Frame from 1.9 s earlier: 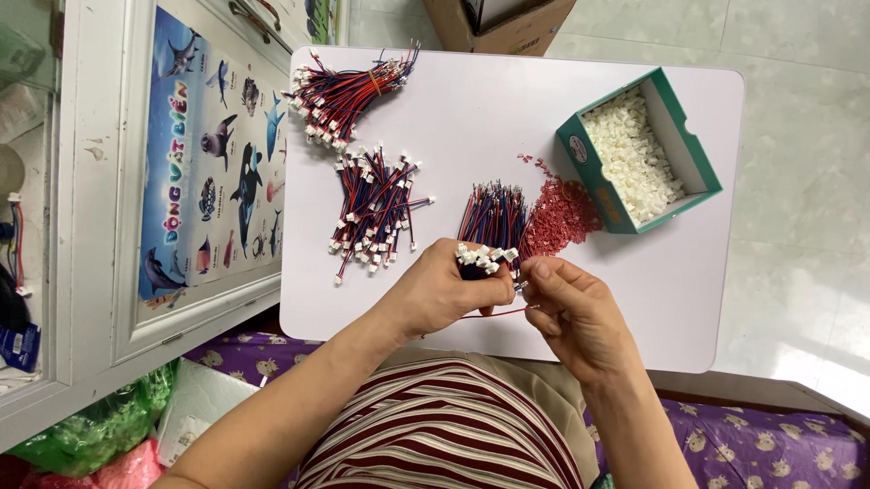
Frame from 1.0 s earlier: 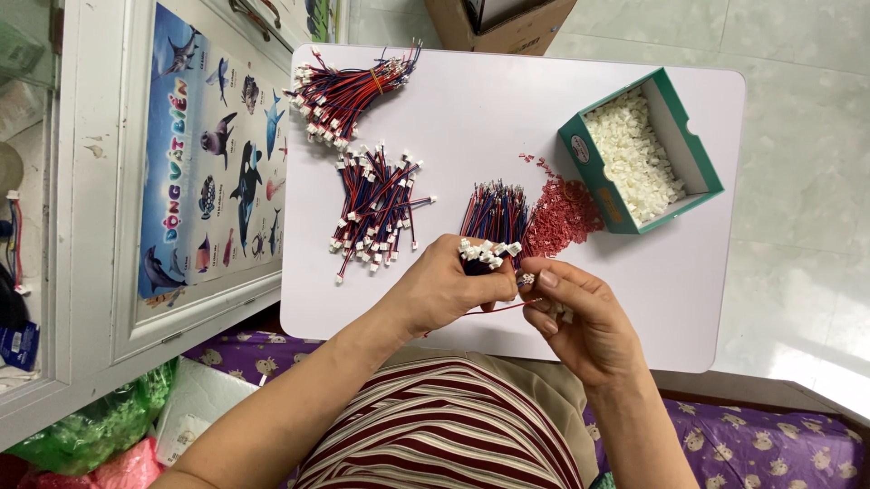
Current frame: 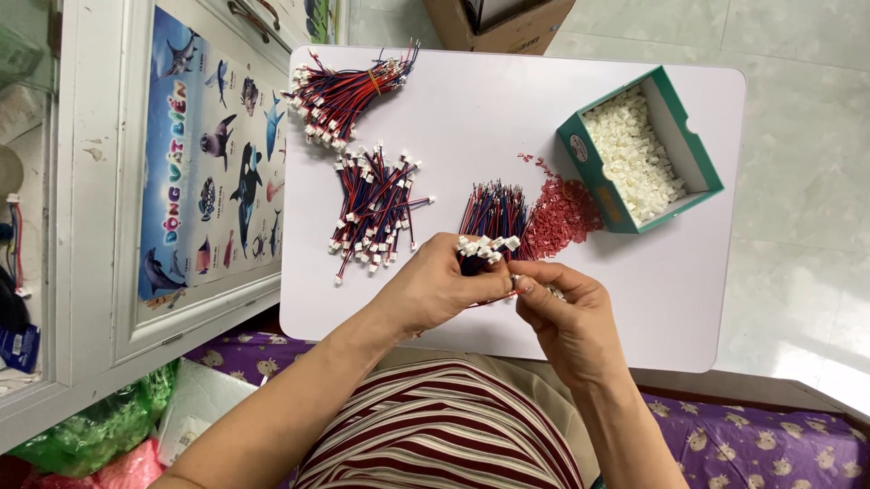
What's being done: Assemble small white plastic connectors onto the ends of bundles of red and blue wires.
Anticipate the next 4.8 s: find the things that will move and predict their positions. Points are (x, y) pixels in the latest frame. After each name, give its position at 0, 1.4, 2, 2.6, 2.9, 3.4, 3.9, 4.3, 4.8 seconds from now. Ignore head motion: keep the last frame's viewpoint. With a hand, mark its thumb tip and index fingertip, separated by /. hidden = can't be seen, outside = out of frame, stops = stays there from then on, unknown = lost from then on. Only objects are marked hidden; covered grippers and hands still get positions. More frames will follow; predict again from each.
bundle of red and blue wires with white connectors: (476, 257) (474, 259) (472, 255) (469, 274) (466, 275) (444, 270) (469, 267) (456, 244) (490, 262)
red and blue wire lead: (495, 299) (474, 307) (482, 300) hidden hidden hidden hidden hidden hidden
red and blue wire lead: hidden hidden hidden hidden hidden (507, 300) (500, 295) (481, 285) (531, 285)
left hand: (511, 281)/(499, 294) (501, 285)/(491, 291) (497, 286)/(489, 292) (478, 284)/(462, 273) (488, 294)/(479, 294) (475, 267)/(483, 278) (501, 284)/(500, 282) (486, 246)/(485, 254) (530, 271)/(529, 278)
right hand: (524, 284)/(515, 268) (536, 277)/(527, 264) (521, 282)/(514, 270) (525, 279)/(512, 289) (505, 294)/(493, 299) (517, 324)/(503, 326) (518, 295)/(506, 298) (489, 323)/(482, 321) (549, 260)/(537, 261)

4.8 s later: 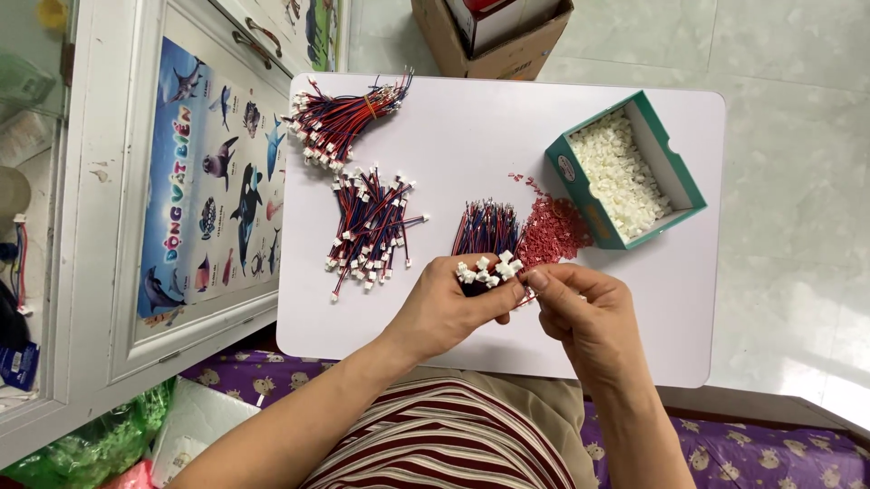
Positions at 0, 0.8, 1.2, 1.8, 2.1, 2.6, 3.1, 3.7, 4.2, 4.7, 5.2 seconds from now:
bundle of red and blue wires with white connectors: (480, 278) (484, 286) (487, 286) (481, 269) (481, 289) (468, 265) (468, 270) (471, 297) (480, 312) (447, 267) (475, 271)
handful of white connectors: hidden (566, 329) (565, 319) (563, 304) (552, 321) (560, 298) (553, 306) hidden hidden hidden (574, 295)
red and blue wire lead: (521, 302) (520, 318) (521, 319) (510, 284) (507, 287) (503, 290) (498, 299) hidden hidden hidden hidden
red and blue wire lead: hidden hidden hidden hidden hidden hidden hidden hidden hidden (490, 294) (486, 320)
small white connector: hidden (538, 288) (530, 296) (517, 291) (517, 281) (518, 289) (509, 295) hidden hidden hidden hidden
left hand: (519, 288)/(519, 295) (516, 305)/(513, 313) (511, 306)/(506, 314) (507, 297)/(501, 307) (507, 307)/(493, 292) (491, 291)/(483, 295) (491, 299)/(481, 307) (479, 324)/(462, 296) (492, 333)/(485, 317) (487, 275)/(479, 283) (514, 289)/(517, 288)
right hand: (537, 277)/(526, 277) (550, 294)/(540, 278) (545, 299)/(536, 284) (527, 299)/(521, 283) (529, 286)/(523, 277) (531, 292)/(524, 278) (519, 300)/(515, 287) (520, 296)/(508, 308) (508, 320)/(496, 333) (504, 325)/(487, 324) (536, 277)/(523, 277)

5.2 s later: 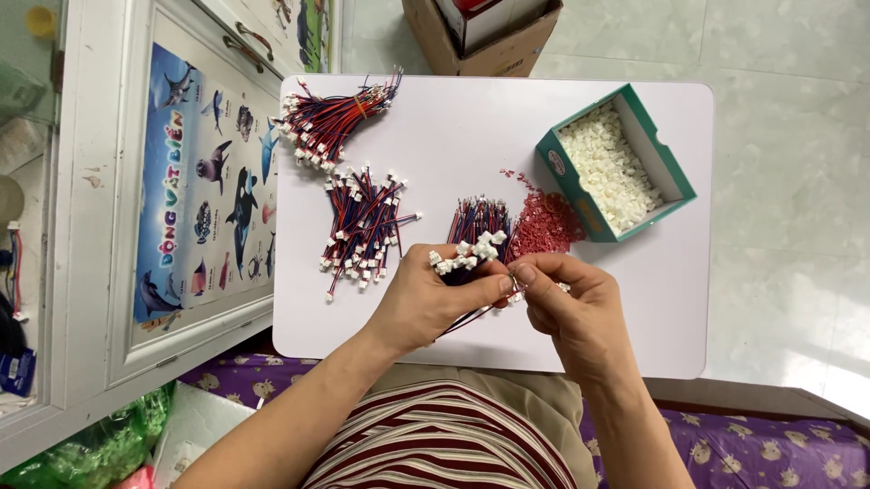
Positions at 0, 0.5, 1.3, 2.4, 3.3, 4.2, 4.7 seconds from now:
bundle of red and blue wires with white connectors: (464, 265) (463, 272) (460, 267) (469, 272) (471, 280) (461, 259) (445, 275)
handful of white connectors: (563, 287) (553, 298) (539, 314) (546, 287) (541, 309) (542, 284) hidden
red and blue wire lead: (476, 314) (502, 282) (494, 285) (496, 288) hidden (493, 278) hidden
left hand: (502, 282)/(506, 281) (496, 286)/(500, 283) (485, 280)/(486, 282) (488, 294)/(479, 287) (485, 293)/(484, 271) (487, 278)/(476, 288) (465, 282)/(461, 286)
right hand: (525, 269)/(513, 270) (526, 269)/(512, 272) (524, 267)/(508, 261) (516, 285)/(515, 274) (514, 281)/(515, 269) (514, 280)/(509, 269) (471, 315)/(483, 317)

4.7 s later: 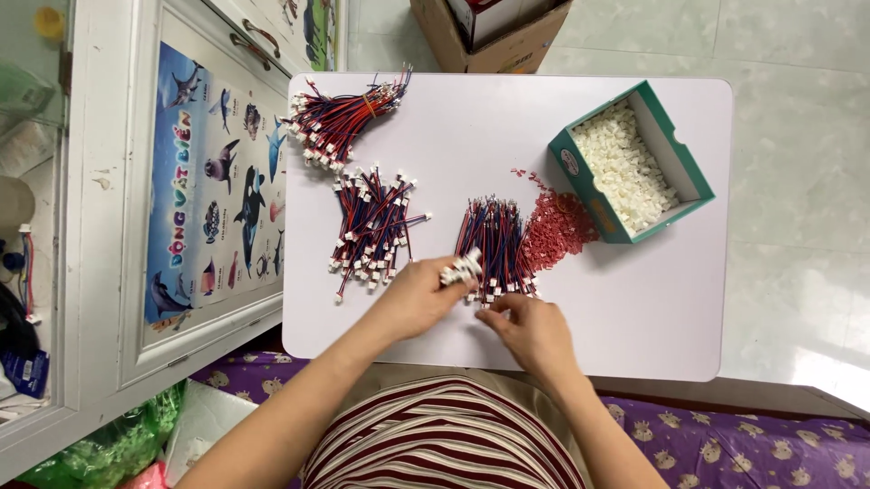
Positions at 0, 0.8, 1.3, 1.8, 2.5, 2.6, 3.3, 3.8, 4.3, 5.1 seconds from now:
bundle of red and blue wires with white connectors: (455, 274) (461, 276) (445, 234) (469, 261) stops
handful of white connectors: hidden hidden (526, 325) (576, 288) (542, 301) (545, 302) (546, 283) (554, 287) hidden hidden
red and blue wire lead: hidden (490, 307) (479, 288) (475, 312) (468, 312) (467, 313) (491, 307) (501, 287) (479, 306) (506, 283)
left hand: (476, 282)/(472, 285) (493, 295)/(493, 288) (479, 233)/(479, 228) (509, 279)/(511, 281) (499, 282)/(494, 290) (498, 284)/(493, 294) (502, 288)/(495, 295) (500, 289)/(488, 293) (501, 288)/(489, 296) (496, 286)/(486, 289)
right hand: (481, 314)/(493, 316) (503, 305)/(495, 312) (477, 326)/(475, 328) (536, 262)/(523, 265) (540, 258)/(519, 252) (545, 257)/(516, 256) (530, 288)/(533, 271) (525, 288)/(518, 274) (516, 288)/(511, 275) (530, 284)/(520, 267)

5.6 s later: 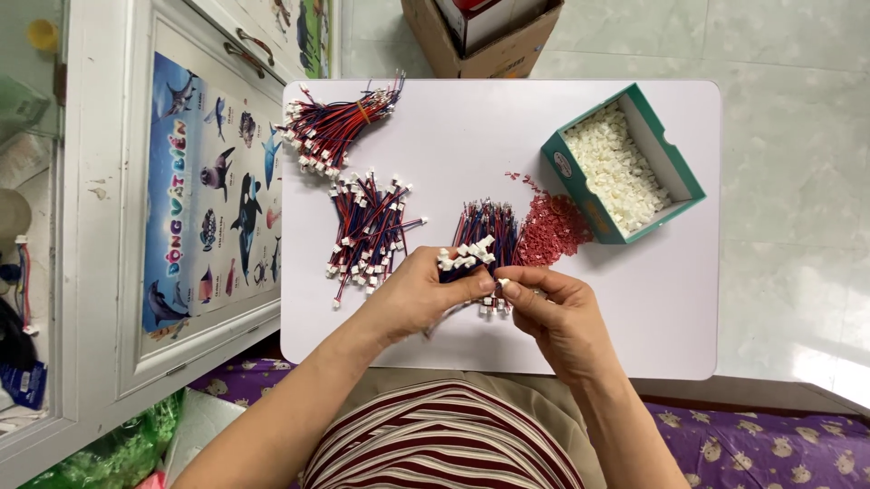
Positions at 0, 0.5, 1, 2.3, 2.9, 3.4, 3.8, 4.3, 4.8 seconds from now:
bundle of red and blue wires with white connectors: (459, 265) (443, 290) (455, 299) (467, 257) (465, 257) (478, 267) (484, 270) (483, 268) (481, 284)
handful of white connectors: hidden hidden hidden hidden (547, 297) (556, 318) (556, 312) (556, 305) (556, 297)
red and blue wire lead: hidden hidden hidden (478, 305) (477, 301) (512, 300) (513, 307) (508, 292) hidden
left hand: (492, 282)/(487, 283) (456, 304)/(436, 290) (459, 311)/(463, 288) (504, 274)/(504, 272) (496, 273)/(497, 275) (508, 288)/(500, 296) (510, 289)/(504, 296) (504, 292)/(495, 299) (507, 294)/(501, 274)
right hand: (511, 288)/(502, 276) (506, 291)/(494, 300) (489, 302)/(474, 310) (533, 267)/(522, 267) (550, 277)/(525, 250) (542, 279)/(529, 270) (536, 289)/(524, 273) (521, 294)/(515, 279) (525, 284)/(519, 276)

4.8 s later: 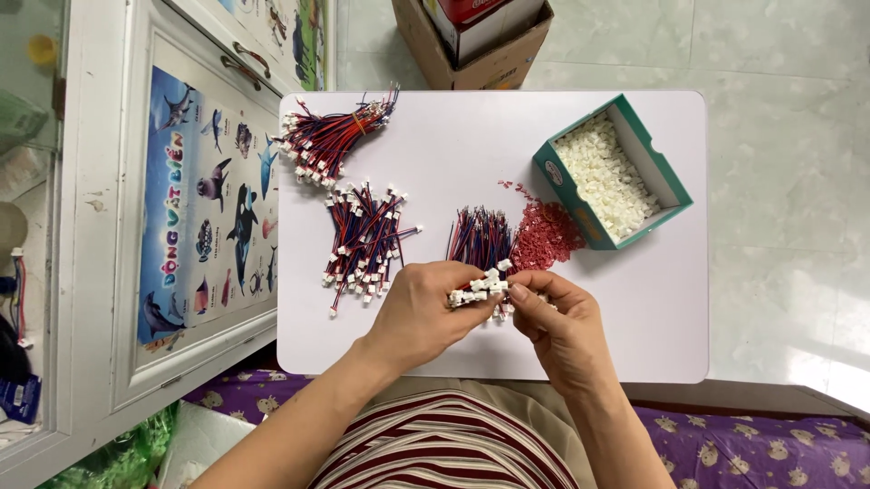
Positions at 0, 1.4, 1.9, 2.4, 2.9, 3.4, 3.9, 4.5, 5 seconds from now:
bundle of red and blue wires with white connectors: (474, 291) (469, 286) (460, 271) (450, 268) (461, 264) (465, 270) (470, 275) (477, 283) (482, 285)
handful of white connectors: (548, 303) hidden hidden hidden hidden (544, 303) (548, 317) (552, 326) (553, 305)
red and blue wire lead: hidden hidden (485, 306) (479, 300) (469, 318) (454, 330) (454, 336) (452, 350) (449, 354)
small white connector: hidden hidden hidden hidden hidden hidden (522, 280) (524, 294) (525, 300)
left hand: (499, 300)/(493, 281) (480, 303)/(465, 285) (482, 293)/(477, 295) (479, 285)/(474, 288) (493, 277)/(494, 274) (494, 288)/(495, 293) (496, 295)/(497, 302) (500, 307)/(499, 313) (504, 310)/(501, 318)
right hand: (518, 290)/(511, 283) (528, 287)/(517, 298) (497, 302)/(485, 310) (488, 313)/(485, 322) (528, 275)/(514, 275) (542, 283)/(519, 258) (536, 281)/(511, 265) (535, 299)/(524, 286) (535, 306)/(526, 291)

